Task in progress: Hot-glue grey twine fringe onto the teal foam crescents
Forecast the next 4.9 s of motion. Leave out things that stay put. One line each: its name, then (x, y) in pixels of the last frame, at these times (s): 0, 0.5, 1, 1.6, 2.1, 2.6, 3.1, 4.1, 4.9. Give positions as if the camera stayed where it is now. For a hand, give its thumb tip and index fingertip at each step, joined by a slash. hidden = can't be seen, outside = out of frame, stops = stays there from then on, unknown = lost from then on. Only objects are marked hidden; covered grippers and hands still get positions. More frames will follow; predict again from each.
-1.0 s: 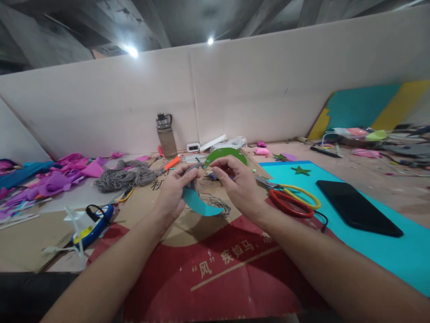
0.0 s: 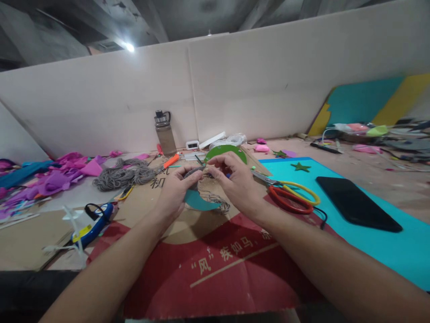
teal foam crescent: (194, 198) (193, 198) (193, 198) (193, 198) (194, 198) (195, 195) (190, 207) (179, 207) (198, 199)
left hand: (204, 171)/(201, 169) (204, 171)/(201, 172) (203, 171)/(200, 172) (204, 173)/(202, 171) (205, 175)/(203, 173) (203, 175)/(201, 174) (205, 175)/(203, 174) (203, 178)/(201, 191) (206, 172)/(199, 177)
right hand: (210, 167)/(209, 166) (213, 165)/(210, 166) (212, 166)/(210, 166) (210, 169)/(209, 168) (210, 171)/(208, 170) (209, 172)/(207, 172) (207, 170)/(210, 170) (200, 185)/(198, 169) (205, 168)/(202, 161)

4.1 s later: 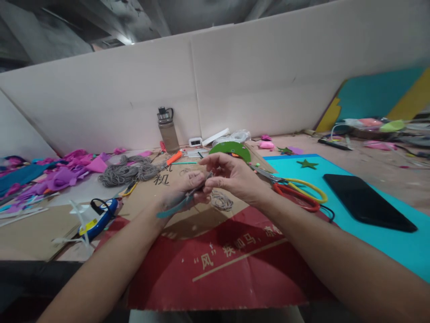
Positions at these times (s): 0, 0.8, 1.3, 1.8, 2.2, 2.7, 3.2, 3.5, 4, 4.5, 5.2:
teal foam crescent: (181, 203) (201, 195) (200, 204) (198, 203) (194, 202) (198, 202) (199, 201) (199, 200) (200, 177) (195, 170) (192, 170)
left hand: (206, 174)/(204, 187) (209, 168)/(202, 173) (214, 174)/(210, 175) (213, 172)/(208, 174) (210, 171)/(205, 180) (213, 173)/(207, 175) (212, 172)/(206, 172) (211, 171)/(207, 170) (192, 156)/(198, 161) (200, 164)/(198, 164) (198, 165)/(195, 162)
right hand: (202, 181)/(201, 165) (208, 164)/(205, 157) (209, 163)/(221, 178) (210, 162)/(220, 177) (226, 153)/(224, 173) (230, 151)/(224, 174) (221, 154)/(219, 171) (213, 160)/(219, 173) (223, 150)/(227, 165) (227, 150)/(211, 159) (227, 146)/(224, 159)

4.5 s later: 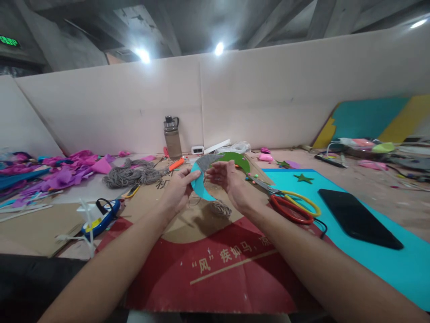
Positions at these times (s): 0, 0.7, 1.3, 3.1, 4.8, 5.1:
teal foam crescent: (198, 177) (195, 177) (193, 177) (182, 173) (188, 175) (188, 175)
length of grey twine: (220, 208) (220, 207) (220, 207) (226, 241) stops
blue hot glue gun: (225, 179) (225, 179) (225, 179) (229, 180) (224, 170) (224, 170)
left hand: (204, 172)/(201, 172) (202, 172)/(198, 170) (197, 170)/(196, 168) (186, 167)/(185, 164) (191, 170)/(190, 167) (193, 170)/(191, 167)
right hand: (229, 160)/(213, 168) (228, 157)/(225, 168) (216, 167)/(203, 175) (231, 187)/(232, 188) (220, 184)/(218, 168) (220, 183)/(219, 169)

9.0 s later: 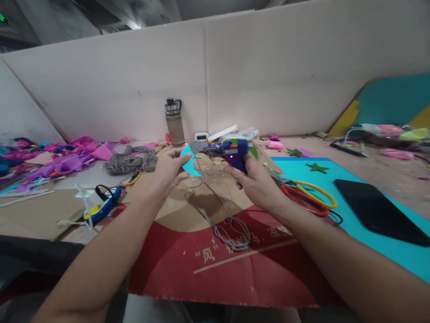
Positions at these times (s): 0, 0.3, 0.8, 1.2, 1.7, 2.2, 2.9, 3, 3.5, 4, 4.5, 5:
teal foam crescent: (187, 159) (188, 159) (195, 163) (199, 166) (206, 173) (209, 177) (209, 175) (210, 175) (213, 168) stops
blue hot glue gun: (235, 152) (243, 155) (229, 169) (247, 183) stops
left hand: (194, 154)/(190, 151) (193, 153)/(190, 151) (202, 157)/(198, 154) (206, 162)/(201, 157) (214, 170)/(211, 167) (216, 175)/(217, 171) (219, 173)/(219, 169) (221, 172)/(219, 168) (222, 171)/(219, 170) (221, 175)/(218, 170) stops
right hand: (229, 166)/(228, 156) (235, 161)/(238, 159) (230, 164)/(234, 165) (213, 174)/(211, 175) (219, 165)/(218, 167) (223, 162)/(221, 163) (226, 159)/(226, 161) (227, 159)/(227, 161) (227, 158)/(230, 162) (228, 159)/(231, 163) (230, 157)/(233, 162) (229, 161)/(233, 165)

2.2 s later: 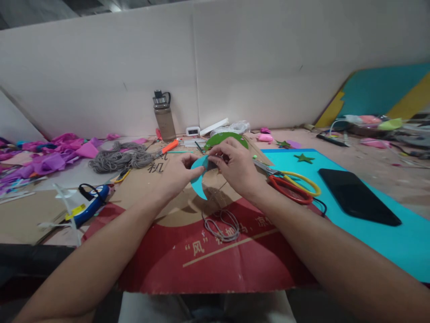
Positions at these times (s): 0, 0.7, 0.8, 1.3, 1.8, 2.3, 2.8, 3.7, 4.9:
teal foam crescent: (198, 171) (198, 170) (198, 169) (201, 163) (203, 163) (202, 162) (204, 162) (203, 164) (206, 166)
left hand: (205, 169)/(206, 165) (207, 167)/(207, 164) (209, 166)/(208, 162) (210, 166)/(207, 164) (209, 170)/(206, 164) (209, 169)/(206, 163) (211, 171)/(207, 163) (211, 175)/(206, 160) (212, 177)/(207, 166)
right hand: (212, 156)/(210, 157) (214, 153)/(214, 155) (215, 153)/(215, 155) (215, 152)/(218, 156) (216, 153)/(219, 157) (217, 151)/(220, 156) (216, 155)/(221, 159) (213, 164)/(225, 172) (213, 162)/(224, 169)

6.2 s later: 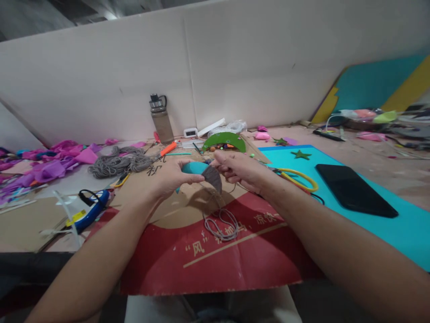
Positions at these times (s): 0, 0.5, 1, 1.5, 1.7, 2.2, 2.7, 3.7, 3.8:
teal foam crescent: (198, 168) (199, 175) (200, 175) (189, 164) (186, 161) (181, 159) (176, 154) (172, 154) (172, 154)
blue hot glue gun: (206, 164) (206, 164) (206, 164) (206, 164) (206, 164) (222, 163) (229, 131) (221, 141) (222, 141)
left hand: (206, 179)/(202, 172) (206, 185)/(201, 180) (209, 182)/(206, 184) (198, 169)/(195, 166) (194, 165)/(192, 162) (188, 158)/(188, 156) (176, 157)/(177, 154) (173, 154)/(173, 154) (174, 154)/(173, 154)
right hand: (210, 152)/(215, 168) (207, 172)/(211, 176) (208, 172)/(212, 176) (209, 162)/(209, 166) (224, 146)/(224, 151) (223, 172)/(227, 171) (225, 150)/(226, 140) (220, 156)/(222, 153) (219, 156)/(222, 154)

